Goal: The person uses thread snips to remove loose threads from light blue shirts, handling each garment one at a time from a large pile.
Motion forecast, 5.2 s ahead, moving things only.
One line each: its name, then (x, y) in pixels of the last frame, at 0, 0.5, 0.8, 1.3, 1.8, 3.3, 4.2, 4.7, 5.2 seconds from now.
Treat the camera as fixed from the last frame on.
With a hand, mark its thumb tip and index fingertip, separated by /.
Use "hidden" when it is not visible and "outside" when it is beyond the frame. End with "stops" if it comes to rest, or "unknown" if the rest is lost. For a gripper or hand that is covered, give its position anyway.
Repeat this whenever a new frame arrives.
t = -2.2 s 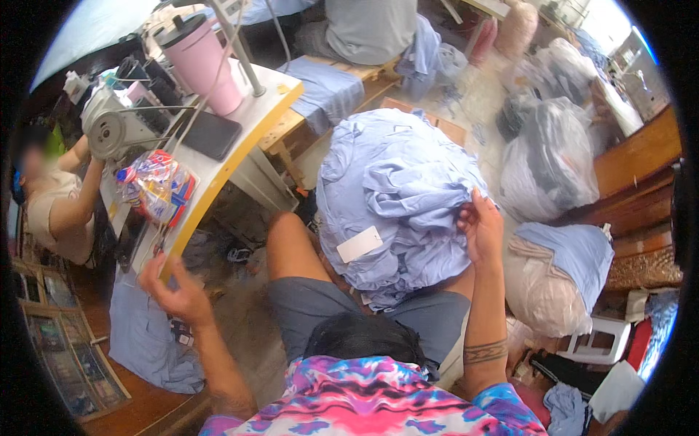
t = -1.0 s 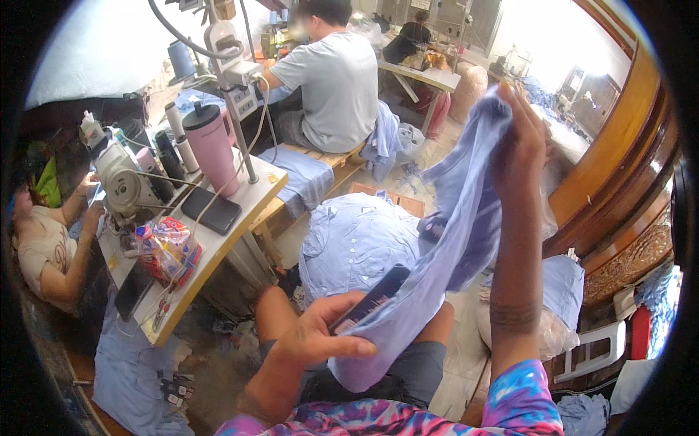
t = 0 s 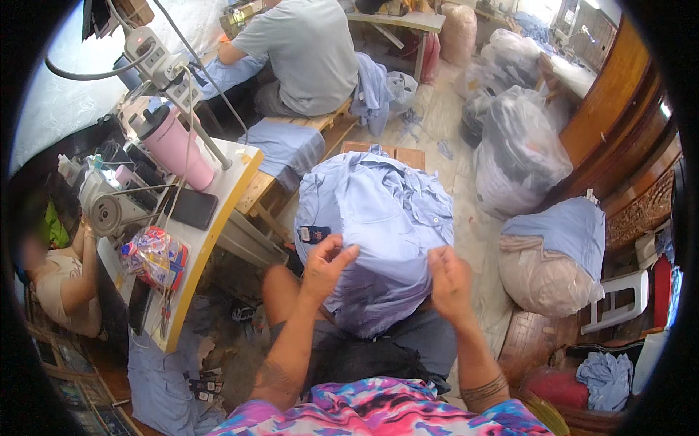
light blue shirt: (384, 240) (387, 238) (390, 234) (389, 236) (382, 259) (382, 255) (387, 256) (383, 257) (378, 254)
navy and white hang tag: (316, 234) (366, 273) (362, 274) (313, 253) stops
left hand: (355, 250)/(353, 247) (346, 239)/(333, 219) (368, 277)/(346, 258) (363, 241)/(356, 231) (355, 307)/(350, 288) (351, 298)/(347, 289) (344, 290)/(353, 291) (343, 291)/(357, 297) (342, 302)/(345, 290)
right hand: (433, 256)/(434, 262) (421, 217)/(435, 203) (380, 250)/(387, 239) (398, 239)/(400, 237) (369, 300)/(362, 287) (366, 293)/(364, 288) (361, 301)/(360, 299) (363, 303)/(361, 293) (365, 281)/(358, 289)

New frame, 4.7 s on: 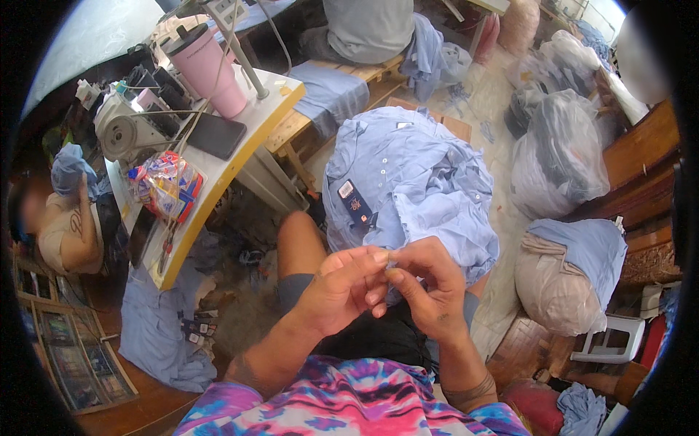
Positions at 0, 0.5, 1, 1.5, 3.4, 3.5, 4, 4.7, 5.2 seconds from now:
light blue shirt: (431, 221) (426, 218) (423, 215) (400, 210) (419, 215) (417, 211) (420, 212) (409, 217) (405, 212)
red-handled thread snips: (166, 250) (166, 250) (166, 250) (166, 250) (341, 268) (360, 260) (368, 256) (358, 258) (351, 258)
left hand: (377, 251)/(391, 262) (374, 265)/(379, 251) (373, 254)/(374, 243) (359, 245)/(368, 244) (352, 283)/(357, 268) (362, 276)/(374, 266) (363, 268)/(377, 256) (355, 270)/(371, 264) (352, 270)/(364, 262)
right hand: (397, 270)/(398, 258) (402, 245)/(392, 252) (396, 242)/(385, 247) (382, 240)/(378, 243) (391, 237)/(381, 238) (391, 237)/(381, 238) (393, 239)/(384, 238) (388, 241)/(377, 242) (375, 246)/(374, 241)

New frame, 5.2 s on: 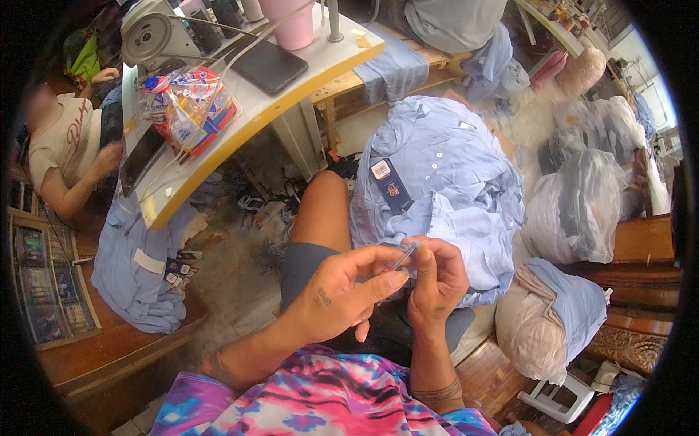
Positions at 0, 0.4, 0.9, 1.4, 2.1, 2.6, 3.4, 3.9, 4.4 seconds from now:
light blue shirt: (464, 226) (462, 225) (461, 231) (464, 232) (466, 239) (471, 241) (446, 228) (470, 239) (466, 239)
red-handled thread snips: (401, 261) (394, 265) (370, 238) (385, 236) (401, 261) (405, 255) (382, 263) (411, 286) (407, 270)
left hand: (399, 275)/(406, 264) (391, 277)/(402, 268) (405, 257)/(406, 250) (408, 247)/(410, 250) (427, 267)/(427, 268) (418, 262)/(419, 265) (408, 268)/(405, 275) (384, 275)/(395, 266) (393, 279)/(399, 269)
right hand: (422, 251)/(420, 244) (416, 253)/(415, 246) (407, 262)/(411, 257) (428, 262)/(429, 258) (444, 267)/(428, 276) (437, 267)/(422, 276) (419, 271)/(409, 266) (429, 245)/(415, 263) (428, 249)/(410, 264)

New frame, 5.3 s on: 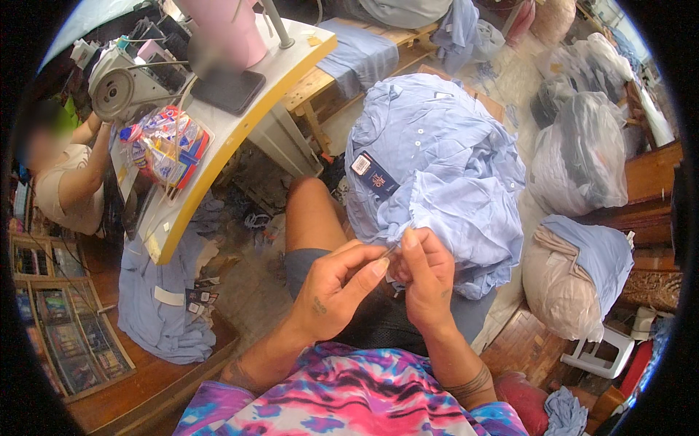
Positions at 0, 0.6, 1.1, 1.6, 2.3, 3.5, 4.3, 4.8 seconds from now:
light blue shirt: (457, 213) (441, 211) (446, 209) (458, 214) (457, 220) (448, 212) stops
red-handled thread snips: (386, 255) (362, 252) (387, 249) (360, 255) (371, 257) (376, 272) (362, 264) (354, 253)
left hand: (380, 266)/(389, 259) (375, 258)/(381, 250) (407, 256)/(405, 262) (387, 257)/(386, 262) (400, 266)/(398, 272) (386, 285)/(388, 262) (374, 268)/(372, 252) (378, 254)/(374, 235)
right hand: (411, 235)/(396, 250) (411, 233)/(407, 252) (425, 246)/(421, 261) (423, 271)/(419, 268) (424, 274)/(412, 270) (402, 257)/(395, 253) (387, 249)/(389, 244) (397, 251)/(393, 251)

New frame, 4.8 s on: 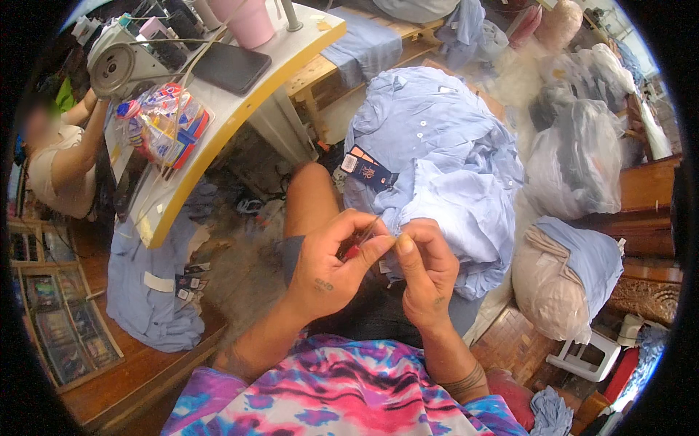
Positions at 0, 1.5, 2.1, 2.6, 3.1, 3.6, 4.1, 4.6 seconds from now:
red-handled thread snips: (358, 241) (366, 218) (382, 242) (352, 210) (366, 228) (366, 244) (370, 219) (379, 219)
left hand: (383, 242)/(379, 223) (397, 225)/(392, 230) (404, 248)/(396, 233) (383, 219)/(379, 224) (391, 238)/(392, 224) (401, 242)/(394, 241) (394, 222)/(392, 225) (397, 219)/(396, 231)
right hand: (402, 241)/(398, 241) (427, 247)/(422, 255) (422, 238)/(413, 247) (423, 225)/(413, 232) (431, 242)/(418, 244) (425, 251)/(422, 256) (440, 245)/(435, 250) (451, 233)/(438, 245)

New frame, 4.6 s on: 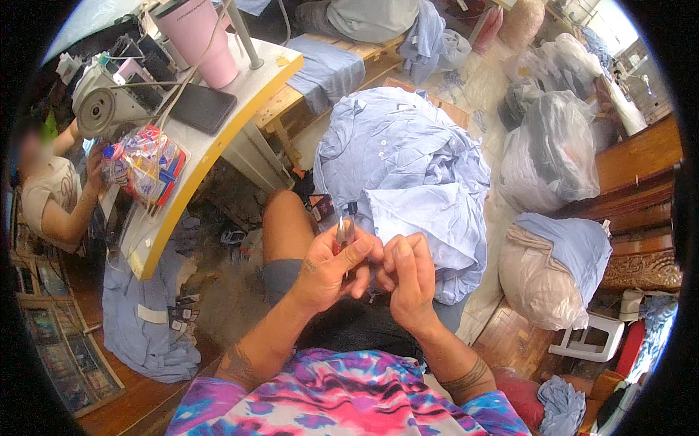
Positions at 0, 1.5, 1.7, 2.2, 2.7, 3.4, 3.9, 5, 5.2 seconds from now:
light blue shirt: (421, 226) (413, 217) (415, 220) (409, 227) (413, 229) (408, 227) (389, 226) (375, 213) (375, 213)
red-handled thread snips: (344, 237) (236, 290) (190, 297) (174, 308) hidden hidden hidden hidden hidden
thin light blue fabric strip: hidden (375, 214) (367, 220) (354, 230) (317, 230) (335, 222) (321, 216) (269, 276) (246, 289)
left hand: (360, 235)/(361, 247) (252, 285)/(254, 290) (214, 285)/(219, 288) (182, 303)/(186, 306) (231, 280)/(228, 269) (328, 234)/(328, 242) (324, 227)/(328, 234) (262, 303)/(267, 308) (220, 296)/(228, 300)
right hand: (412, 242)/(403, 255) (508, 80)/(506, 90) (547, 84)/(543, 95) (565, 91)/(558, 96) (454, 145)/(459, 129) (398, 201)/(396, 179) (377, 138)/(373, 155) (455, 10)/(459, 22) (355, 44)/(365, 59)

